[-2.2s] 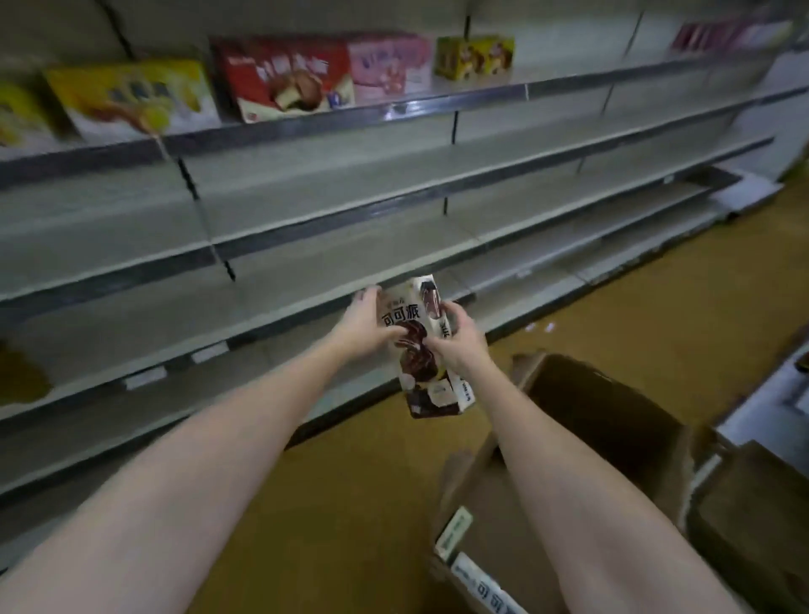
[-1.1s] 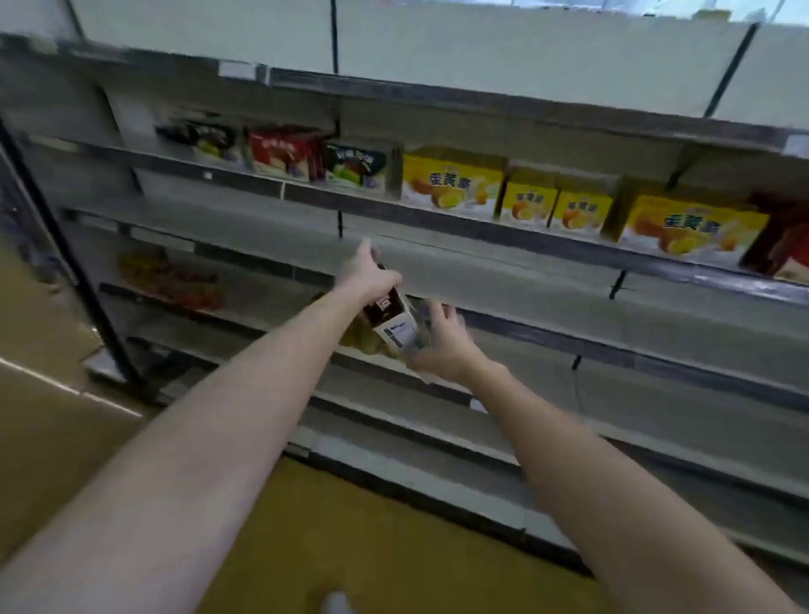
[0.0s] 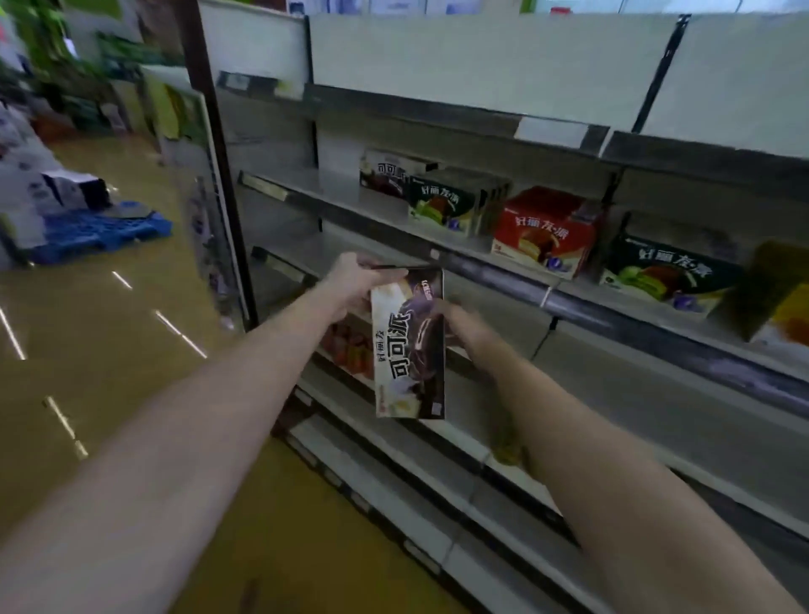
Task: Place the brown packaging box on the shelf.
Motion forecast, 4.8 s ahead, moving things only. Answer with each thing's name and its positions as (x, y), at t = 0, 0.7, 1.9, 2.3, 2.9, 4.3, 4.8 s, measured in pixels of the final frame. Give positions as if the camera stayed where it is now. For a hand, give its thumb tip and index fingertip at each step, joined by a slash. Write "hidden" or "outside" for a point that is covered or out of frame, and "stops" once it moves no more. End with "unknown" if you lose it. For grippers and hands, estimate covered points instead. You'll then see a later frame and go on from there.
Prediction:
brown and white cocoa pie box: (408, 343) (322, 200) (379, 174) stops
left hand: (407, 275)/(386, 268) (310, 193)/(308, 192) (363, 190)/(381, 156) (368, 187)/(382, 156) (395, 198)/(399, 200) outside unknown
right hand: (425, 312)/(424, 317) (330, 194)/(337, 206) (387, 172)/(397, 157) (384, 173)/(399, 155) (402, 192)/(411, 187) outside unknown

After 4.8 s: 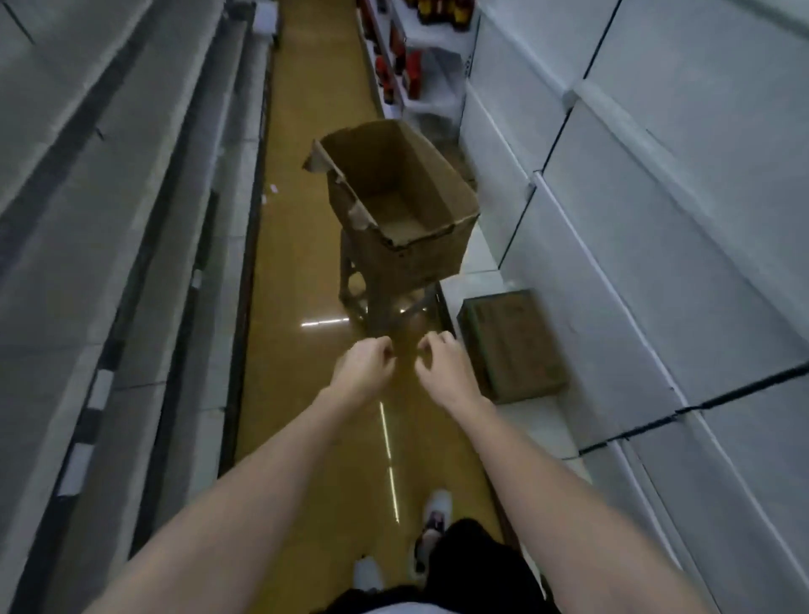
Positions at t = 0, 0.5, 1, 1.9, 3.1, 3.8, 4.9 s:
brown and white cocoa pie box: hidden hidden (427, 215) (431, 262) (287, 128) outside hidden
left hand: (392, 357)/(390, 361) (399, 223)/(401, 220) (386, 194)/(389, 193) (420, 266)/(415, 261) (275, 142)/(248, 128) unknown
right hand: (418, 356)/(420, 347) (420, 225)/(419, 220) (409, 211)/(410, 209) (426, 248)/(422, 251) (289, 147)/(269, 124) outside unknown

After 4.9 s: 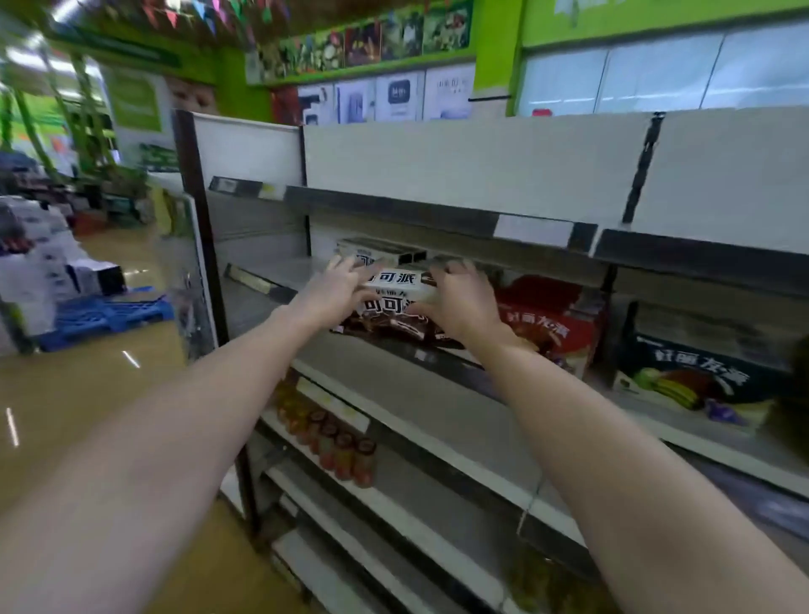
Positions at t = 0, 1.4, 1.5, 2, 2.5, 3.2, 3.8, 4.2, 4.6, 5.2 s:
brown and white cocoa pie box: (389, 301) (321, 274) (319, 272) (294, 262) (286, 277) (285, 268) (293, 266) (290, 265) (300, 267) (332, 262)
left hand: (378, 290)/(379, 260) (318, 262)/(325, 260) (317, 264)/(327, 253) (295, 269)/(313, 259) (298, 267)/(305, 269) (283, 286)/(297, 271) (295, 252)/(299, 239) (295, 246)/(298, 238) (299, 264)/(307, 245) (329, 260)/(332, 241)
right hand: (405, 308)/(431, 272) (339, 269)/(357, 257) (337, 270)/(356, 258) (310, 275)/(332, 269) (317, 273)/(340, 280) (312, 265)/(342, 276) (334, 265)/(355, 258) (325, 267)/(350, 265) (332, 280)/(362, 254) (371, 277)/(388, 258)

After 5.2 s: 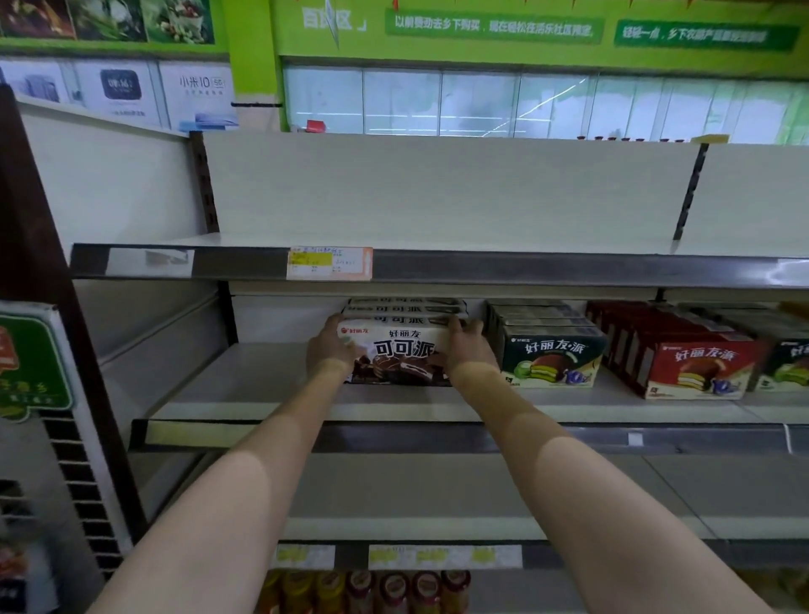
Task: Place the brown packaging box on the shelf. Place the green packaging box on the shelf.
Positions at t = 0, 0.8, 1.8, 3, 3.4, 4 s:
left hand: (364, 347)/(343, 316) (400, 360)/(391, 368) outside unknown
right hand: (445, 355)/(454, 321) (473, 355)/(477, 321) outside unknown

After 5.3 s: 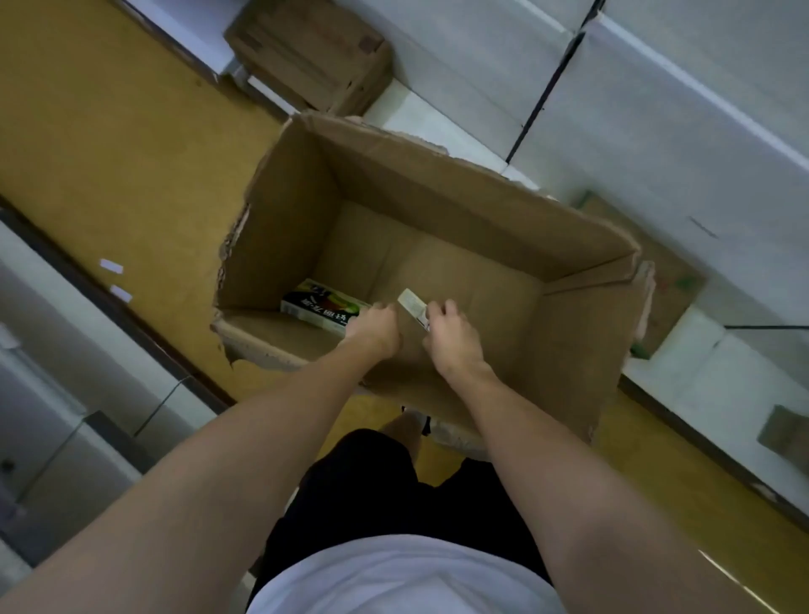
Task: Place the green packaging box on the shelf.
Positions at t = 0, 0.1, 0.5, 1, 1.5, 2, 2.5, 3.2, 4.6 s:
green matcha pie box: (418, 311) (404, 296) (377, 285) (401, 280) (425, 240) (354, 404) outside outside hidden
green matcha pie box: (326, 308) (326, 308) (323, 306) (323, 310) (367, 246) (306, 379) outside outside hidden
left hand: (393, 330)/(389, 313) (375, 327)/(374, 305) (368, 330)/(358, 301) (354, 317)/(353, 293) (379, 269)/(365, 257) (288, 401)/(271, 423) outside unknown
right hand: (430, 336)/(431, 311) (415, 325)/(418, 300) (375, 296)/(383, 269) (401, 293)/(414, 283) (428, 257)/(440, 241) (350, 395)/(360, 363) outside unknown

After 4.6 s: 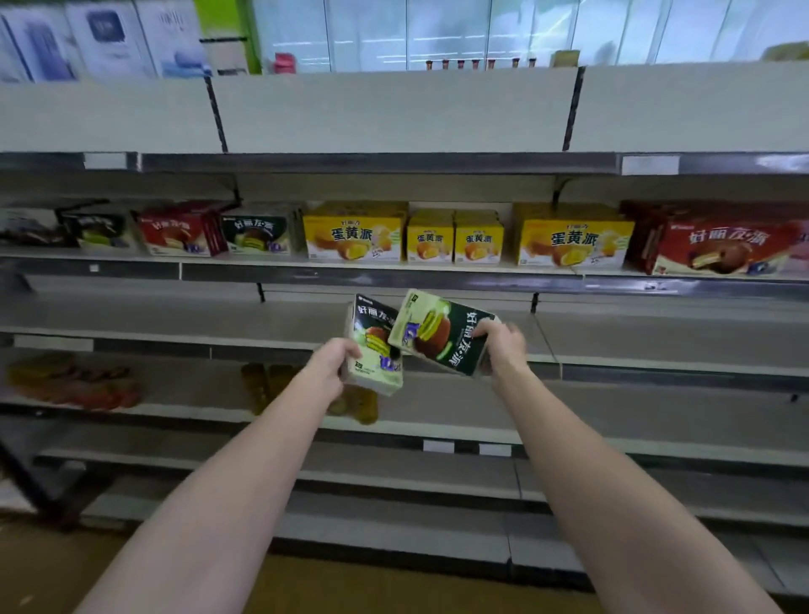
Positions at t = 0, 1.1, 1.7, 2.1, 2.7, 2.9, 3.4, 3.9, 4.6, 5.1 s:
green matcha pie box: (441, 332) (322, 318) (269, 273) (245, 223) (240, 233) (239, 232) (231, 239) (234, 235) (255, 236) (239, 234)
green matcha pie box: (375, 343) (261, 338) (220, 300) (189, 252) (172, 242) (183, 241) (194, 257) (187, 251) (205, 253) (189, 250)
left hand: (361, 366)/(365, 354) (233, 369)/(239, 326) (210, 296)/(214, 300) (182, 244)/(183, 246) (158, 229)/(156, 227) (167, 217)/(167, 225) (192, 229)/(195, 241) (178, 214)/(195, 233) (203, 221)/(214, 235) (163, 221)/(175, 234)
right hand: (471, 333)/(485, 330) (360, 322)/(366, 316) (292, 248)/(315, 260) (268, 210)/(282, 212) (252, 234)/(265, 215) (254, 238)/(261, 218) (251, 231)/(245, 228) (245, 237)/(271, 220) (274, 239)/(290, 221) (209, 254)/(210, 246)

